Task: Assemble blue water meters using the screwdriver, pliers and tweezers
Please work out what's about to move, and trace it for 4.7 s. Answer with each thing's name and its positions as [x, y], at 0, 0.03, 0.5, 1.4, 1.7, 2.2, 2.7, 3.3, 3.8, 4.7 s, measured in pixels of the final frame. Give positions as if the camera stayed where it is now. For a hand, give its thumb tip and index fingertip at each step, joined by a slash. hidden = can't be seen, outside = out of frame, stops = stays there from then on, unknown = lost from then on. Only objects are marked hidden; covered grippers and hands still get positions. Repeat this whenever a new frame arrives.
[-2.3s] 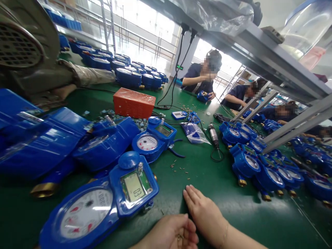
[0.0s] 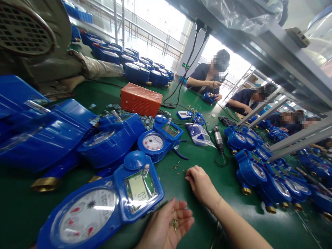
right hand: [188, 177]/[187, 179] [189, 177]/[187, 179] [186, 202]/[182, 204] [192, 170]/[190, 172] [190, 173]/[189, 169] [191, 164]/[192, 166] [188, 168]/[190, 169] [191, 173]/[190, 175] [187, 172]/[187, 174] [176, 179]/[170, 172]

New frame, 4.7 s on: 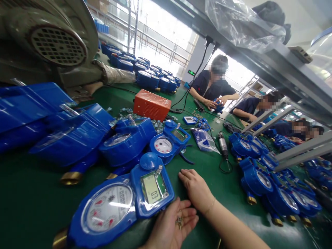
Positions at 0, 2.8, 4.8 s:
blue water meter with LCD display: [126, 199] hidden [198, 216]

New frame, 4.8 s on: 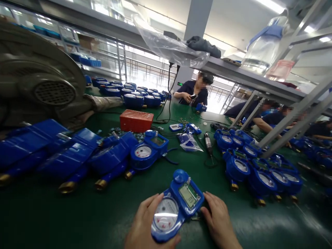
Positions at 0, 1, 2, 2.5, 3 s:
blue water meter with LCD display: [176, 207] [186, 202] [186, 201] [187, 199] [189, 196]
blue-handled pliers: [169, 156] [169, 156] [193, 161] [224, 211] [222, 233]
left hand: [170, 230]/[165, 195] [184, 231]/[170, 194] [179, 229]/[171, 190] [171, 219]/[179, 177] outside/[193, 227]
right hand: [202, 210]/[202, 195] [227, 201]/[226, 191] [195, 162]/[196, 159] [215, 210]/[209, 199] [208, 235]/[209, 218]

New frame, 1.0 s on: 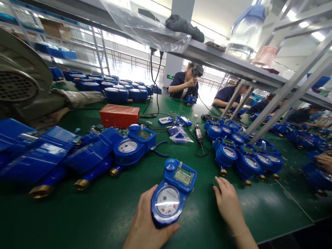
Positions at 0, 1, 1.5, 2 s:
blue water meter with LCD display: [174, 194] [174, 193] [174, 191] [177, 188]
blue-handled pliers: [158, 149] [180, 154] [209, 197] [208, 218]
left hand: [172, 221]/[158, 188] [167, 220]/[158, 185] [156, 212]/[165, 171] [189, 239]/[181, 216]
right hand: [215, 187]/[215, 179] [184, 155]/[184, 152] [203, 197]/[198, 188] [196, 221]/[197, 206]

